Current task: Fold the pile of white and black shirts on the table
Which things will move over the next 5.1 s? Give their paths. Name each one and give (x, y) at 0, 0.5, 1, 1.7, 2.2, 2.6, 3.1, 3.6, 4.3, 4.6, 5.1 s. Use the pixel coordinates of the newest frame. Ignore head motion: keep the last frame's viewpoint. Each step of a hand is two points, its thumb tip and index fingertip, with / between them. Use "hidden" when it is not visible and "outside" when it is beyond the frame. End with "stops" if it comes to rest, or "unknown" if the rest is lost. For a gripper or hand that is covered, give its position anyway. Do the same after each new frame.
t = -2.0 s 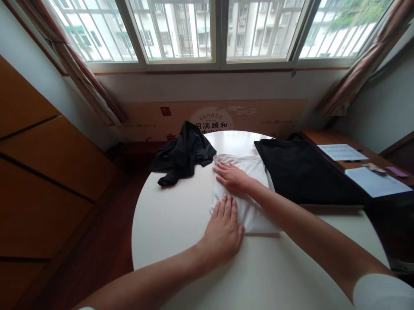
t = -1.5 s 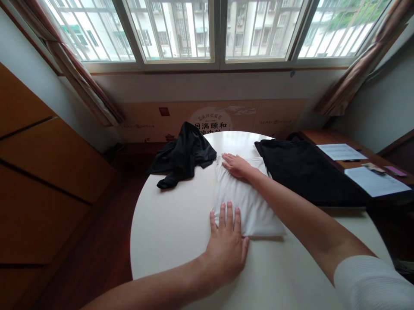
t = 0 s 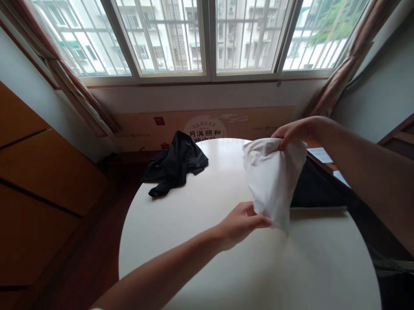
white shirt: (274, 177) (291, 172) (289, 177) (287, 169) (287, 178) stops
black Nike T-shirt: (179, 161) (179, 161) (179, 161) (179, 161) (179, 161) (180, 160) (203, 196) (220, 228) (215, 225) (206, 226) (198, 226)
left hand: (278, 225)/(274, 220) (303, 203)/(302, 199) (307, 202)/(308, 205) (268, 157)/(264, 151) (215, 171)/(214, 160) (178, 173)/(178, 167) (217, 231)/(221, 221) (222, 203)/(227, 195) (161, 164)/(164, 161) (156, 176)/(154, 170) (208, 192)/(212, 191)
right hand: (280, 153)/(273, 151) (282, 142)/(283, 144) (275, 150)/(276, 149) (278, 168)/(283, 161) (266, 176)/(275, 160) (224, 217)/(219, 200) (235, 202)/(236, 180) (239, 194)/(238, 179) (251, 184)/(255, 177) (239, 211)/(246, 212) (234, 232)/(221, 220)

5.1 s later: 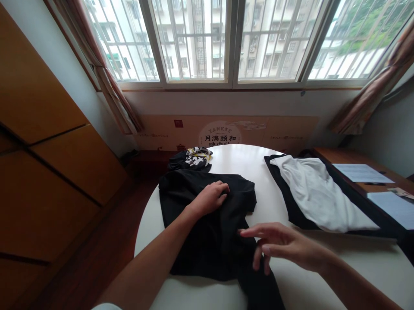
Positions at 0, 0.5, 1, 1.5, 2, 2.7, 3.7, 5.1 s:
black Nike T-shirt: (213, 231) (216, 223) (221, 231) (212, 213) (221, 234) (220, 234) (238, 242) (221, 191)
left hand: (226, 197)/(230, 196) (206, 173)/(207, 171) (237, 192)/(232, 192) (253, 220)/(256, 224) unknown
right hand: (260, 245)/(243, 228) (257, 231)/(252, 221) (273, 222)/(259, 200) (263, 219)/(262, 191) (282, 198)/(273, 207) (295, 195)/(290, 198) (344, 232)/(326, 216) (261, 204)/(260, 205)

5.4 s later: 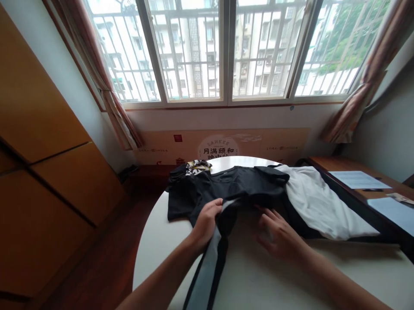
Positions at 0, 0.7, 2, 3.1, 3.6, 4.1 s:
black Nike T-shirt: (223, 202) (223, 201) (255, 236) (248, 230) (250, 234) (251, 222)
right hand: (255, 233)/(260, 228) (246, 240)/(238, 224) (285, 225)/(276, 221) (330, 186)/(325, 189) (316, 196)/(325, 200) (321, 187)/(321, 192)

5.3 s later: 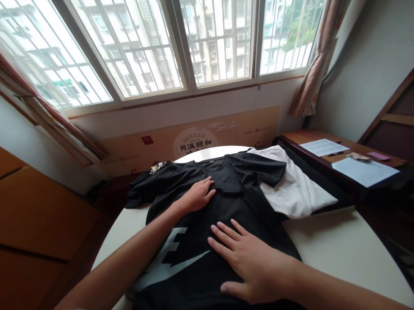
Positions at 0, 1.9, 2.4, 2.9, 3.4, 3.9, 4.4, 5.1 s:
black Nike T-shirt: (220, 220) hidden hidden (205, 255) (205, 255) (205, 255) (215, 224) (221, 221)

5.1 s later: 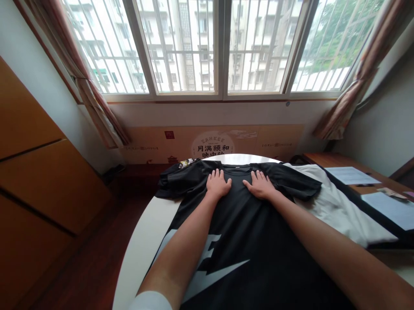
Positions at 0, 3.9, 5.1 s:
left hand: (230, 179)/(222, 170) (193, 159)/(187, 164) (236, 197)/(234, 184)

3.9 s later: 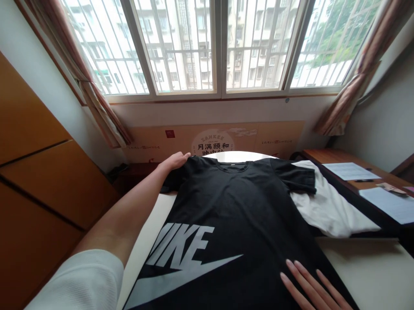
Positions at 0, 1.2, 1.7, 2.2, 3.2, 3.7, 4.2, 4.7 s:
black Nike T-shirt: (233, 224) (237, 224) (238, 225) (240, 224) (227, 229) (222, 222) stops
left hand: (190, 157)/(185, 161) (230, 192)/(229, 180) (230, 195)/(227, 180) (230, 197)/(225, 180) (228, 198)/(225, 182) (224, 187)/(216, 184) (255, 177)/(257, 170) (259, 174)/(253, 162)

